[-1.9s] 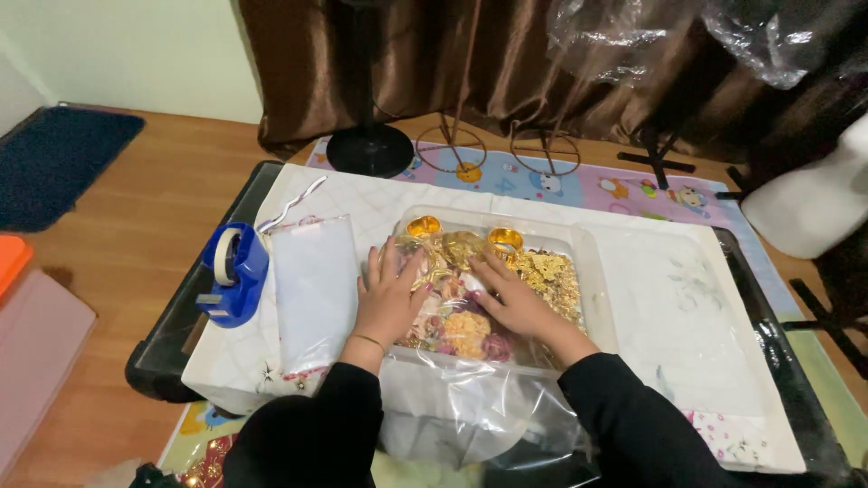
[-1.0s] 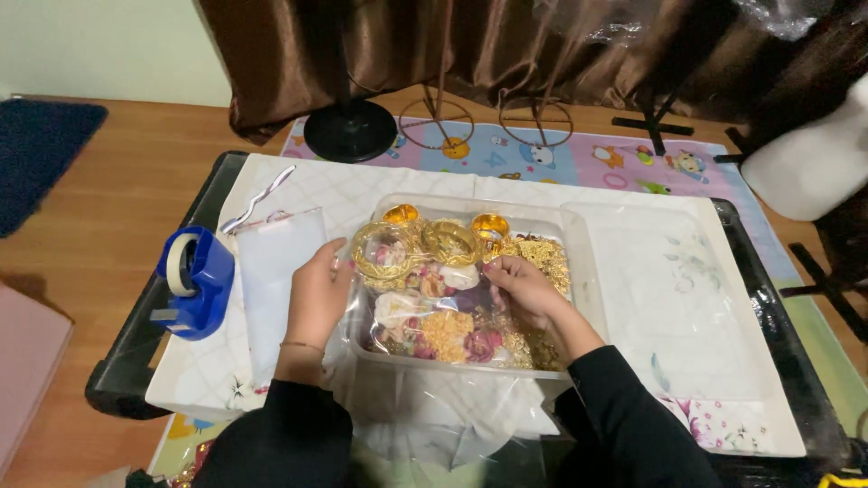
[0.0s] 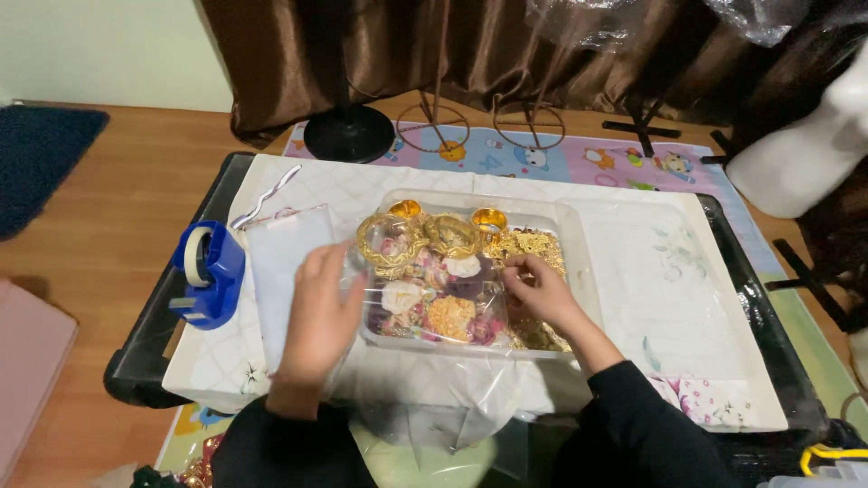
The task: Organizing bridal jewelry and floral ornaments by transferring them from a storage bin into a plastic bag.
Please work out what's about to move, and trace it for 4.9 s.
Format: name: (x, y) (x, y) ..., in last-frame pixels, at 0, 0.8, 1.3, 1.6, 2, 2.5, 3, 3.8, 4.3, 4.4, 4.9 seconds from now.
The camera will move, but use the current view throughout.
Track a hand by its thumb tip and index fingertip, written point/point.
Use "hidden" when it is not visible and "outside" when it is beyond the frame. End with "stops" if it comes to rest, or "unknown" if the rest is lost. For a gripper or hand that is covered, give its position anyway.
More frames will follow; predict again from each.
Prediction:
clear plastic bag with gold bangles: (434, 325) (434, 342) (440, 339) (449, 333) (468, 322) (454, 312) (449, 300) (441, 281) (439, 283) (441, 285) (439, 311)
wide gold cuff bangle: (488, 220) (488, 220) (488, 220) (488, 220) (488, 220) (488, 220) (488, 220) (488, 220) (494, 211) (499, 208) (520, 257)
left hand: (361, 276)/(355, 241) outside/(486, 395) (445, 423)/(473, 377) (433, 406)/(473, 356) (450, 333)/(483, 307) (465, 334)/(478, 268) (425, 331)/(465, 280) (423, 325)/(470, 281) (428, 321)/(475, 281) (430, 319)/(470, 277) (431, 330)/(472, 280)
right hand: (503, 279)/(506, 264) (503, 420)/(494, 419) (519, 340)/(528, 364) (554, 307)/(540, 329) (608, 334)/(665, 306) (502, 352)/(486, 294) (468, 388)/(449, 327) (488, 240)/(490, 234) (496, 230)/(501, 225) (499, 229)/(506, 222) (543, 287)/(543, 286)

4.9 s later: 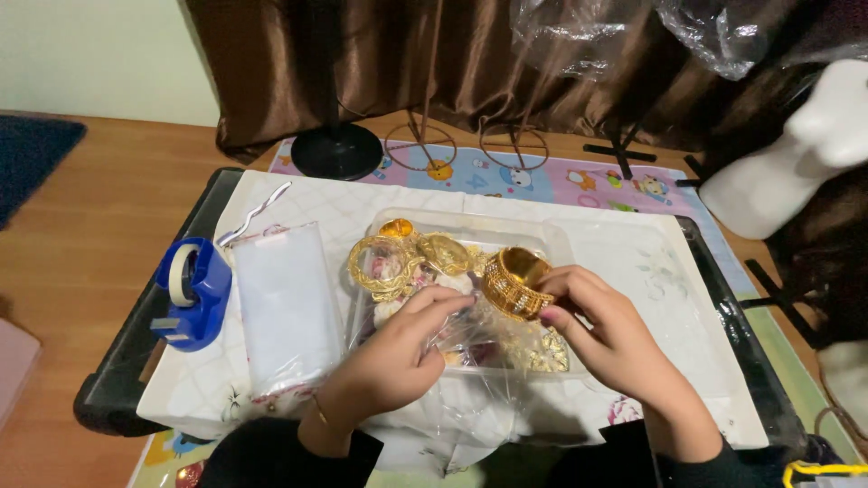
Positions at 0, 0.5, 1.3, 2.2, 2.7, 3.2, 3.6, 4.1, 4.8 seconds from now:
clear plastic bag with gold bangles: (441, 339) (436, 355) (417, 349) (418, 357) (424, 356) (426, 361) (428, 363) (424, 355) (420, 360)
wide gold cuff bangle: (518, 283) (529, 311) (484, 382) (414, 331) (386, 315) (387, 322) (392, 325) (384, 324) (384, 317)
left hand: (432, 358)/(474, 307) (430, 372)/(476, 308) (418, 395)/(498, 325) (548, 447)/(572, 400) (584, 486)/(615, 451) outside/(620, 470) outside/(619, 470) outside/(594, 486) outside/(535, 460)
right hand: (543, 315)/(543, 313) (564, 332)/(552, 335) (507, 407)/(514, 411) (423, 359)/(429, 357) (394, 354)/(389, 344) (393, 365)/(381, 345) (398, 363)/(399, 354) (389, 356)/(377, 334) (503, 486)/(475, 446)

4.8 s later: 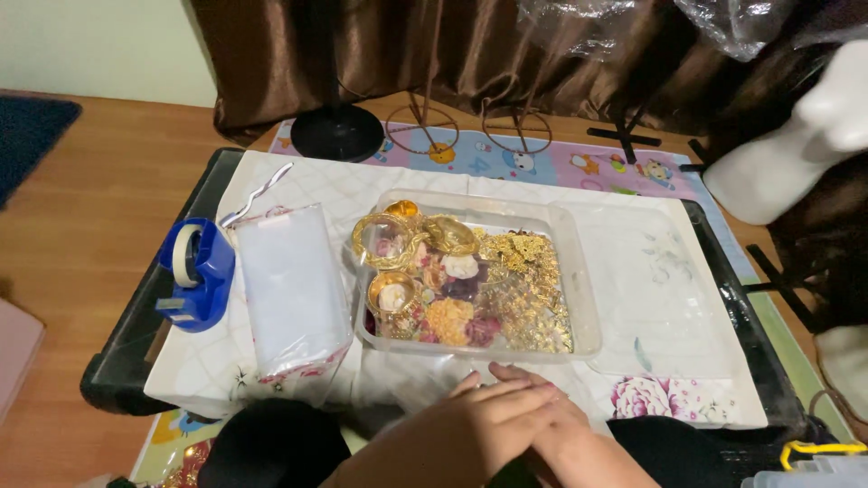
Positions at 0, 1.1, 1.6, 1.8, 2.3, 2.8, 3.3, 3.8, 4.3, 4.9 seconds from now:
clear plastic bag with gold bangles: (434, 325) (427, 305) (425, 293) (425, 289) (426, 289) (422, 282) (417, 281) (431, 285) (448, 316) (466, 341)
wide gold cuff bangle: (401, 210) (401, 210) (401, 210) (399, 202) (399, 200) (403, 193) (407, 175) (449, 183) (458, 223) (562, 348)
left hand: (525, 446)/(547, 420) (438, 317)/(466, 309) (429, 303)/(451, 292) (427, 284)/(440, 279) (424, 283)/(432, 281) (440, 321)/(452, 326) (442, 340)/(453, 341) (443, 331)/(459, 341) (454, 375)/(501, 339) (450, 386)/(500, 313)
right hand: (513, 447)/(486, 411) (443, 210)/(438, 208) (418, 194)/(415, 194) (412, 199)/(411, 199) (413, 201)/(416, 205) (414, 198)/(415, 195) (421, 183)/(425, 178) (473, 184)/(464, 173) (476, 221)/(473, 212) (602, 335)/(574, 319)

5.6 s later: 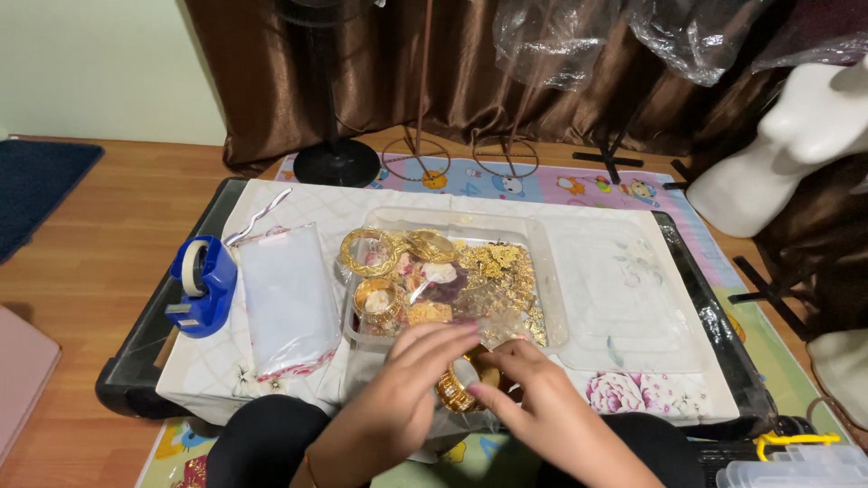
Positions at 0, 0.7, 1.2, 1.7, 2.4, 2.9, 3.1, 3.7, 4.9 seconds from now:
clear plastic bag with gold bangles: (423, 325) (417, 319) (414, 327) (414, 328) (419, 327) (414, 335) (419, 334) (412, 335) (413, 340)
wide gold cuff bangle: (464, 381) (431, 323) (425, 294) (415, 277) stops
left hand: (428, 389)/(479, 338) (490, 434)/(514, 407) (514, 438)/(519, 426) (503, 455)/(511, 444) (424, 439)/(459, 421) (348, 325)/(344, 300) (365, 311)/(356, 318) (362, 323)/(361, 330) (345, 313)/(358, 339)
right hand: (475, 391)/(477, 363) (453, 320)/(446, 329) (440, 298)/(426, 290) (419, 298)/(432, 277) (530, 282)/(515, 278) (465, 285)/(451, 293) (455, 294)/(452, 295) (456, 295)/(450, 289) (466, 302)/(453, 288)

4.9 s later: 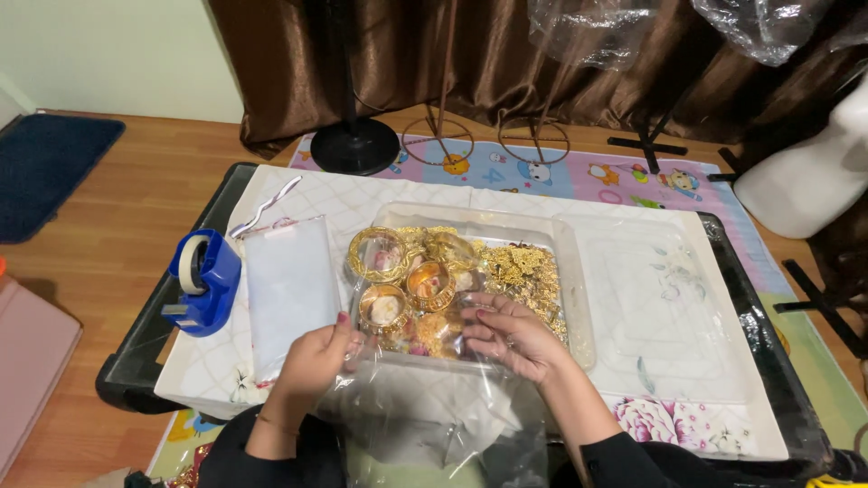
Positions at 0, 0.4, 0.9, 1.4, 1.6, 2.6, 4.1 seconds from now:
clear plastic bag with gold bangles: (423, 352) (427, 354) (422, 353) (427, 342) (434, 340) (481, 340) (704, 367)
wide gold cuff bangle: (382, 308) (384, 306) (384, 304) (387, 292) (390, 292) (443, 276) (686, 289)
wide gold cuff bangle: (429, 283) (429, 283) (428, 283) (435, 280) (440, 283) (502, 272) (729, 300)
left hand: (350, 321)/(364, 348) (376, 348)/(367, 350) (356, 322)/(349, 366) (374, 327)/(390, 327) (365, 323)/(379, 317) (406, 316)/(421, 297) (649, 308)/(649, 309)
right hand: (484, 314)/(470, 296) (485, 310)/(470, 293) (480, 317)/(476, 303) (477, 302)/(460, 299) (480, 302)/(470, 302) (549, 298)/(536, 296) (783, 329)/(768, 326)

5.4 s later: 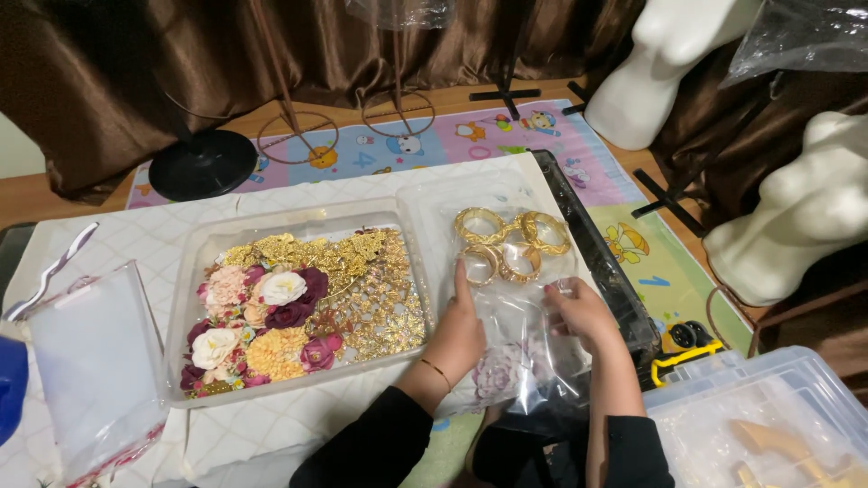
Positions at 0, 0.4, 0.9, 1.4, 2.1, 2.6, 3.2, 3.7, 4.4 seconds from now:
clear plastic bag with gold bangles: (518, 312) (519, 315) (514, 320) (514, 323) (538, 307) (533, 294) (531, 295) (528, 297) (527, 304)
wide gold cuff bangle: (518, 262) (519, 263) (519, 263) (519, 263) (519, 263) (519, 263) (522, 264) (550, 271) (550, 269)
left hand: (476, 320)/(457, 261) (437, 320)/(435, 270) (483, 456)/(527, 416) (490, 417)/(488, 408) (514, 365)/(519, 352) (521, 381)/(531, 376) (520, 421)/(545, 390) (525, 420)/(550, 391) (508, 431)/(533, 404)
right hand: (544, 289)/(553, 290) (566, 305)/(574, 303) (578, 313)/(585, 311) (593, 320)/(601, 300) (506, 373)/(491, 370) (516, 327)/(516, 268) (513, 283)/(513, 280) (543, 292)/(543, 281) (482, 287)/(482, 279)

